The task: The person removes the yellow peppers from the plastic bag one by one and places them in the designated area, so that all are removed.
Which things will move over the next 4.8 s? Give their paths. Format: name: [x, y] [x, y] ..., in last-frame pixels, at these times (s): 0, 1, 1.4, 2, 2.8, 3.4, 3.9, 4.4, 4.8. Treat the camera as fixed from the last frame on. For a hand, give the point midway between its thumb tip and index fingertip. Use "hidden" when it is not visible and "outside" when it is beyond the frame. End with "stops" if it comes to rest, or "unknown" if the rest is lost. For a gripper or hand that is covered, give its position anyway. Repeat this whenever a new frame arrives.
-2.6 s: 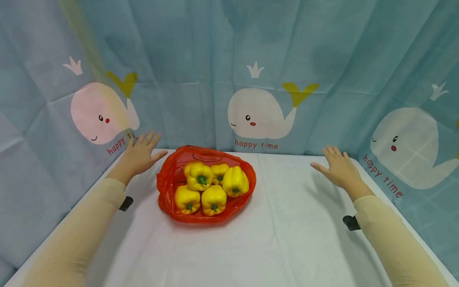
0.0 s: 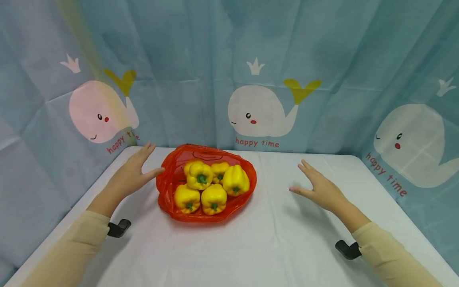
left hand: [153, 158] [154, 161] [153, 164] [154, 167] stops
right hand: [292, 177] [280, 181] [274, 181] [260, 179] [240, 180] [223, 172] [210, 167] [202, 163] [199, 168]

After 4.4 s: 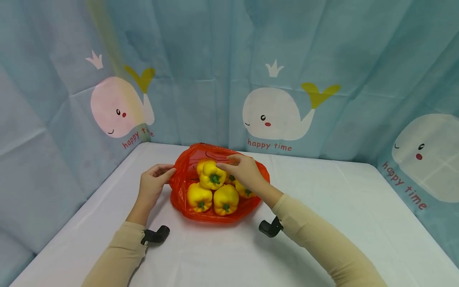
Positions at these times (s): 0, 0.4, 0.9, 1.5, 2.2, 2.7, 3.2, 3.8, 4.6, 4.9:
yellow bell pepper: [212, 175] [212, 175] [212, 175] [212, 176] [214, 174] [224, 171] [238, 168] [262, 166] [285, 166] [292, 168]
right hand: [216, 162] [213, 168] [209, 169] [208, 168] [209, 172] [218, 168] [232, 160] [256, 159] [281, 160] [288, 161]

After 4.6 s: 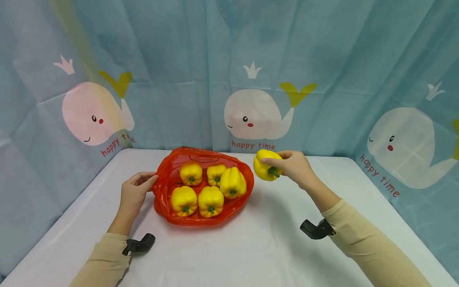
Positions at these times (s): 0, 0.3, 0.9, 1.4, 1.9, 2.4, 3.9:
yellow bell pepper: [268, 165] [274, 166] [282, 169] [285, 171] [287, 176] [287, 179] [285, 181]
right hand: [263, 159] [271, 160] [278, 162] [281, 166] [285, 170] [286, 173] [285, 175]

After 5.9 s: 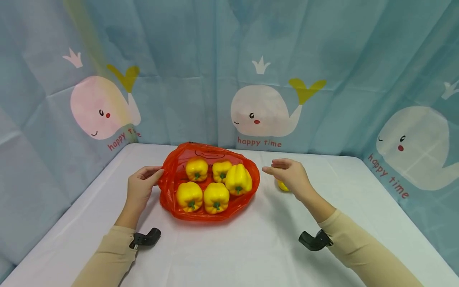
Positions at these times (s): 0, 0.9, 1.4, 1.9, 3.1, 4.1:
right hand: [264, 165] [243, 168] [236, 172] [235, 174] [227, 173] [239, 167]

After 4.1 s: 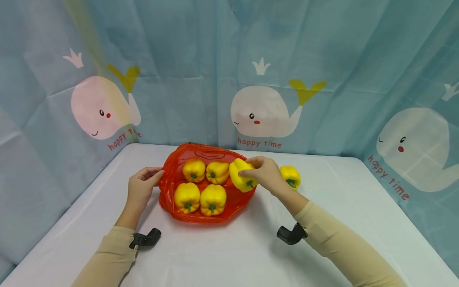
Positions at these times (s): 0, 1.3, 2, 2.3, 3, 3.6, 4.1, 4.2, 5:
yellow bell pepper: [243, 175] [286, 173] [309, 174] [316, 174] [326, 178] [325, 180] [321, 178] stops
right hand: [238, 167] [283, 164] [305, 166] [313, 166] [324, 170] [323, 172] [318, 172] [318, 172] [315, 172]

